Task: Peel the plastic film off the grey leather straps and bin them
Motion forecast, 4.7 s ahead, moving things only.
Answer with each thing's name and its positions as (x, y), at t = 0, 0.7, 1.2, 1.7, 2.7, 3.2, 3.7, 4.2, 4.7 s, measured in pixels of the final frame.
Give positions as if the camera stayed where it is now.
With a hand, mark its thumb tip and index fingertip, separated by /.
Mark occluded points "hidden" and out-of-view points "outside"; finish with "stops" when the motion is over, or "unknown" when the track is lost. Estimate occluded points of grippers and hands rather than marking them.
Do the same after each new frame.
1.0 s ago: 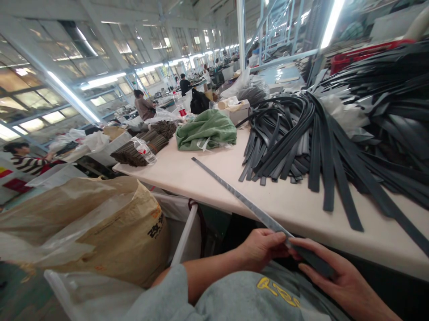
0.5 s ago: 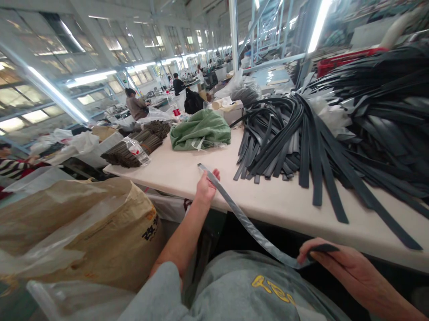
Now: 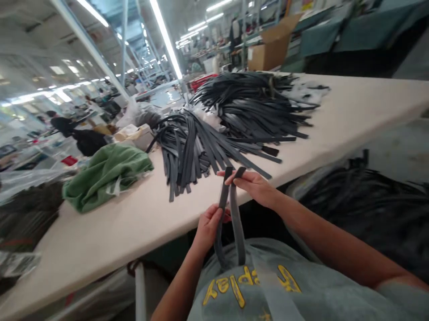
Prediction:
grey leather strap in plastic film: (238, 241) (309, 233) hidden hidden hidden hidden hidden hidden hidden
grey leather strap: hidden hidden hidden hidden hidden (216, 156) (225, 157) (231, 205) (237, 223)
clear plastic film sleeve: (273, 292) (273, 292) (273, 292) (254, 260) (230, 217) (174, 213) (105, 206) (179, 197) (180, 193)
left hand: (224, 209)/(229, 209) (289, 243)/(287, 238) unknown
right hand: (234, 179)/(227, 184) (367, 202)/(339, 204) outside (346, 181)/(333, 178) (211, 217)/(212, 221) (230, 180)/(229, 183) (230, 164)/(229, 162) (263, 222)/(263, 228) (274, 237)/(267, 227)

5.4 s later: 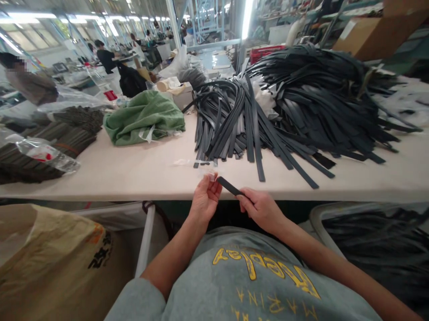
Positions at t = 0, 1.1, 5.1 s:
grey leather strap: (235, 191) (241, 213) outside
clear plastic film sleeve: (199, 166) (204, 194) hidden
left hand: (208, 173)/(210, 176) (230, 205)/(232, 205) unknown
right hand: (239, 198)/(243, 209) (258, 215)/(248, 202) outside

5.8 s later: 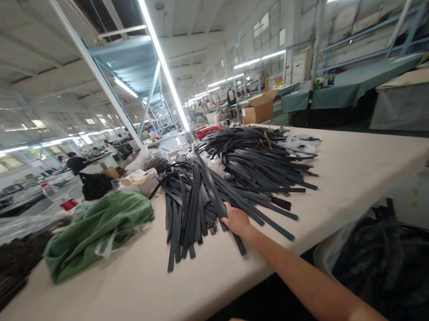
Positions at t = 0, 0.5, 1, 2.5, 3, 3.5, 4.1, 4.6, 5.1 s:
grey leather strap: (217, 200) (236, 227) (285, 227) (287, 228) (239, 225) (289, 239) (307, 289) (288, 283) (269, 303)
clear plastic film sleeve: hidden hidden hidden (220, 200) (247, 233) (246, 223) (244, 220) (254, 230) (221, 233)
right hand: (224, 218)/(224, 205) (241, 233)/(241, 239) (281, 230)/(269, 226) (277, 216)/(271, 222) (240, 232)/(238, 238) (293, 250)/(289, 262) (325, 313)/outside (301, 304)/outside outside

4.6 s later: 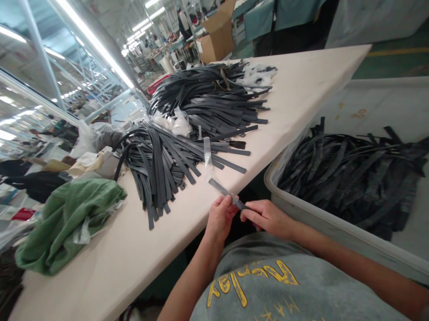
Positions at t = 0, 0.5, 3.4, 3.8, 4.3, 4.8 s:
grey leather strap: (237, 202) (223, 221) (192, 242) (186, 244) (182, 245) (202, 269)
clear plastic film sleeve: (210, 174) (180, 186) (158, 248) (155, 248) (169, 245) (197, 263)
left hand: (228, 194)/(230, 197) (209, 214)/(213, 214) (200, 242)/(206, 238) (194, 243)/(202, 239) (142, 245)/(152, 234) (180, 211)/(187, 204)
right hand: (245, 212)/(248, 224) (241, 231)/(247, 241) unknown

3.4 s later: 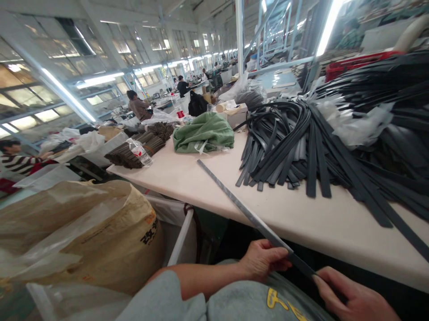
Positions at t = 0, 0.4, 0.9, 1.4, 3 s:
grey leather strap: (271, 236) (273, 233) (275, 232) (291, 275) hidden
clear plastic film sleeve: (240, 205) (244, 204) (263, 218) (288, 264) hidden
left hand: (287, 249)/(285, 250) (288, 245)/(287, 249) (239, 192)/(249, 194) (305, 211)/(307, 211) unknown

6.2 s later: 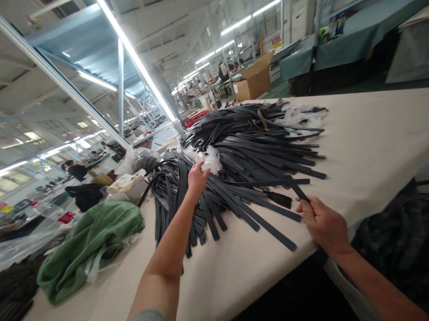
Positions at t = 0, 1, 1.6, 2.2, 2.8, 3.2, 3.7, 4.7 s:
grey leather strap: (305, 201) (306, 198) (302, 195) (305, 198) (268, 282) (201, 317) (206, 306) outside
clear plastic film sleeve: hidden (198, 212) (196, 202) (163, 181) (176, 269) (184, 275) (195, 295) (177, 270)
left hand: (209, 170)/(205, 164) (187, 229)/(188, 239) (187, 204)/(184, 202) (134, 162)/(136, 161) outside outside outside (185, 313)/(188, 309)
right hand: (303, 203)/(298, 203) (302, 202)/(297, 200) (302, 202)/(297, 199) (303, 203)/(298, 202) (268, 290)/(259, 292) outside (216, 320)/outside outside

